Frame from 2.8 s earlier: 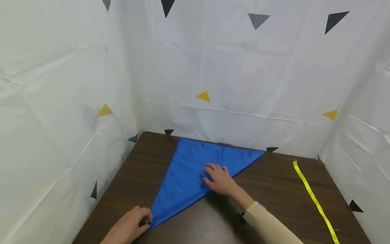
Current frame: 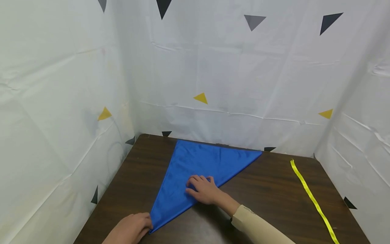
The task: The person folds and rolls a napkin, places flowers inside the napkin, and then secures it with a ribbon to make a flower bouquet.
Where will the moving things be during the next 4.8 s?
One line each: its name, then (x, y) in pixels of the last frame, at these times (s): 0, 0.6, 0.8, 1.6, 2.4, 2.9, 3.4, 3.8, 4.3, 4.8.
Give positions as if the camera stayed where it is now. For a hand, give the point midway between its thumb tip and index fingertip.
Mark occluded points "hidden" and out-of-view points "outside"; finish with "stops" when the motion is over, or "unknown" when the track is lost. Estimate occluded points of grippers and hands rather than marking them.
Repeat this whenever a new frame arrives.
left hand: (154, 227) (158, 223) (157, 224) (153, 228) (154, 225) (157, 225) (159, 223) (162, 222) (160, 222) (160, 220)
right hand: (189, 185) (189, 185) (188, 185) (188, 187) (189, 187) (189, 187) (189, 187) (189, 187) (189, 187) (182, 193)

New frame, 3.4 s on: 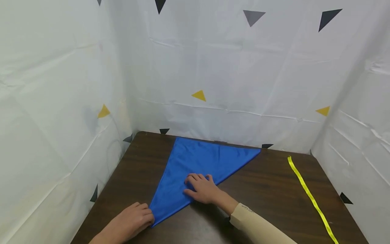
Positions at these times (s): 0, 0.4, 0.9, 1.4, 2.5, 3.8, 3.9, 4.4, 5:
left hand: (157, 220) (160, 220) (158, 219) (158, 217) (157, 216) (160, 212) (159, 213) (160, 213) (162, 207)
right hand: (187, 184) (188, 184) (187, 184) (181, 190) (157, 219) (165, 216) (165, 217) (163, 219) (166, 215)

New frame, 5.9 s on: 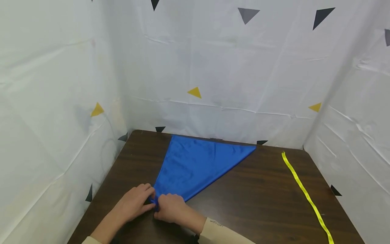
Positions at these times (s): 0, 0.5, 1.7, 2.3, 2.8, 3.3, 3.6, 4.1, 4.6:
left hand: (158, 198) (160, 202) (163, 200) (163, 199) (165, 199) (165, 200) (166, 197) stops
right hand: (162, 210) (163, 210) (169, 206) (167, 207) (170, 207) (169, 206) (170, 205) stops

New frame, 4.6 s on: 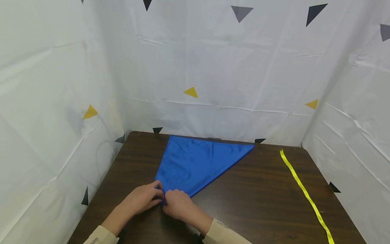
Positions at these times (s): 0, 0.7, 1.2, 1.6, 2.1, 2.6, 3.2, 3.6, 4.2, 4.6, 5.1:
left hand: (165, 198) (167, 198) (166, 197) (166, 195) (169, 194) (172, 195) (172, 193) (174, 194) (174, 194) stops
right hand: (171, 204) (172, 202) (171, 203) (170, 203) (173, 201) (176, 198) (176, 200) (177, 199) (177, 198) stops

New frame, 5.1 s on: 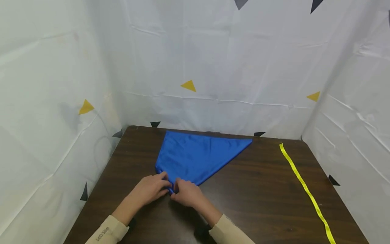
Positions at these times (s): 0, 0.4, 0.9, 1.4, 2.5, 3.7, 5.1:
left hand: (173, 187) (173, 185) (173, 185) (174, 183) (175, 180) (178, 176) (180, 174)
right hand: (176, 191) (180, 191) (178, 192) (179, 192) (184, 188) (184, 188) (188, 183)

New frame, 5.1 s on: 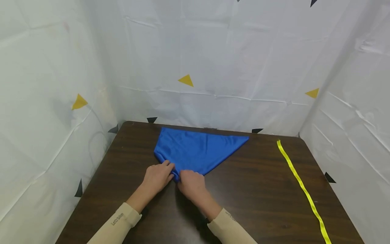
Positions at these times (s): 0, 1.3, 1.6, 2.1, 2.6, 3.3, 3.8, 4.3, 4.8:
right hand: (184, 180) (188, 179) (188, 179) (188, 176) (189, 178) (188, 178) (189, 177) (191, 178) (192, 175)

